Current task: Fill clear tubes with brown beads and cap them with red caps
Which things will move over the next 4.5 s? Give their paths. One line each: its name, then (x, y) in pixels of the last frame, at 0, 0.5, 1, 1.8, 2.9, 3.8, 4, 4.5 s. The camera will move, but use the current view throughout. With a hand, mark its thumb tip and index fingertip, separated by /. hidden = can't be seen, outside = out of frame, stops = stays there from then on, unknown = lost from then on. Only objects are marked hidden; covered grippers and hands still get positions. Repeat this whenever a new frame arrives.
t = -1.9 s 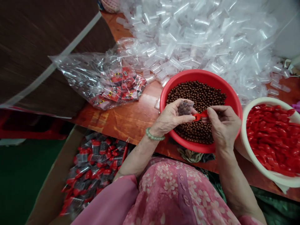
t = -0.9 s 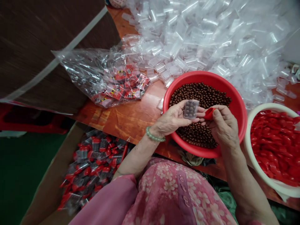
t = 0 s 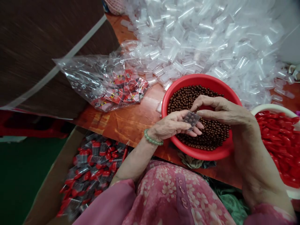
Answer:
red plastic cap: (211, 111) (213, 108) (206, 108) (196, 107) (196, 115) (193, 109) stops
left hand: (195, 127)/(199, 121) (196, 125)/(199, 116) (200, 122)/(199, 120) (197, 119)/(200, 116) (197, 124)/(192, 126) (201, 116)/(196, 119) (202, 118)/(197, 121) (201, 117)/(198, 118)
right hand: (197, 115)/(192, 114) (204, 113)/(204, 112) (190, 99)/(187, 103) (193, 107)/(188, 107) (194, 120)/(196, 118) (185, 126)/(193, 102) (186, 126)/(192, 105) (185, 124)/(197, 99)

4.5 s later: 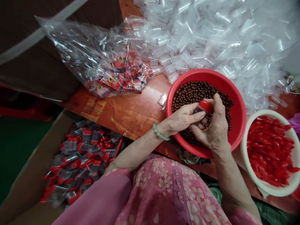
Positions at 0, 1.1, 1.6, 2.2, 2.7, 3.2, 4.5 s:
clear plastic tube: (200, 112) (190, 121) hidden hidden hidden hidden hidden
red plastic cap: (206, 106) (194, 110) hidden hidden hidden hidden hidden
clear plastic tube: hidden (165, 109) (165, 109) (160, 101) (160, 106) hidden (195, 114)
left hand: (214, 114)/(207, 115) (193, 100)/(191, 106) (115, 138)/(109, 124) (161, 107)/(162, 98) (157, 110)/(152, 94) (183, 117)/(187, 107) (193, 121)/(198, 103)
right hand: (191, 120)/(212, 95) (187, 125)/(193, 100) (192, 125)/(192, 118) (194, 123)/(195, 120) (188, 123)/(186, 116) (196, 116)/(194, 114) (198, 120)/(198, 104)

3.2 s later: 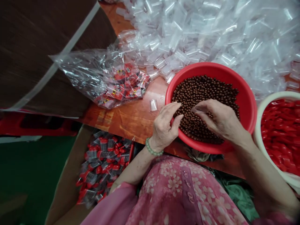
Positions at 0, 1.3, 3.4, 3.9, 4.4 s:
red plastic cap: hidden hidden hidden (257, 116) (207, 110)
left hand: (181, 116)/(183, 105) (193, 118)/(195, 99) (197, 118)/(199, 103) (199, 115)/(201, 105) (203, 116)/(206, 110)
right hand: (195, 113)/(193, 110) (195, 116)/(194, 101) (257, 137)/(260, 139) (257, 120)/(259, 112) (208, 115)/(201, 107)

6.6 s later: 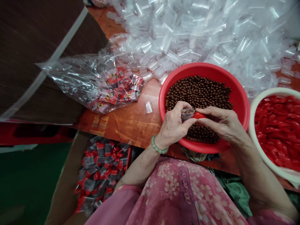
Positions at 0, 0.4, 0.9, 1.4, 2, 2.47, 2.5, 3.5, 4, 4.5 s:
clear plastic tube: (187, 114) (188, 117) (188, 118) (188, 117) (185, 115) (188, 115) (188, 115) (187, 120) (188, 126) hidden
red plastic cap: (199, 116) (192, 108) (192, 110) (191, 110) (188, 107) (189, 107) (190, 107) (188, 110) (188, 116) hidden
left hand: (196, 119)/(191, 112) (196, 120)/(194, 116) (195, 121)/(192, 118) (196, 121)/(191, 118) (199, 117)/(194, 115) (205, 117)/(198, 117) (206, 117)/(197, 118) (186, 99)/(193, 108) unknown
right hand: (197, 120)/(194, 111) (192, 112)/(191, 100) (192, 116)/(187, 106) (192, 116)/(190, 105) (178, 132)/(185, 99) (183, 123)/(188, 99) (183, 123)/(188, 99) (183, 125)/(186, 104) (183, 128)/(183, 110) (184, 123)/(183, 117)

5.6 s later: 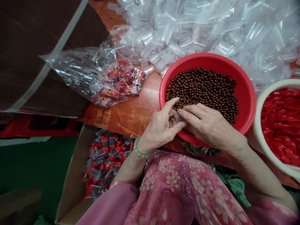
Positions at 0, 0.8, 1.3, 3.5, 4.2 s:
clear plastic tube: (176, 118) (188, 114) (196, 112) (198, 108) (196, 114)
red plastic cap: hidden hidden hidden outside (201, 106)
left hand: (187, 124)/(181, 98) (172, 100)/(174, 85) (197, 119)/(198, 98) (207, 119)/(202, 108) (207, 122)/(207, 113)
right hand: (185, 122)/(177, 114) (186, 119)/(181, 115) (196, 123)/(190, 110) outside (208, 110)/(206, 102)

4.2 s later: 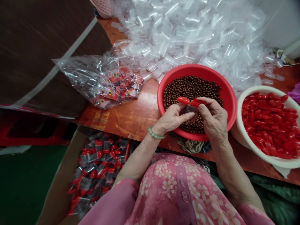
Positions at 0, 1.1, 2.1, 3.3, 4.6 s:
red plastic cap: (192, 103) (201, 104) (192, 104) (191, 109) (188, 101)
left hand: (197, 115)/(198, 109) (194, 113)/(195, 112) (193, 115)/(191, 118) (194, 116)/(191, 119) (193, 105)/(187, 113)
right hand: (198, 105)/(196, 100) (201, 103)/(199, 96) (193, 109)/(187, 104) (191, 117)/(184, 104) (180, 115)/(186, 92)

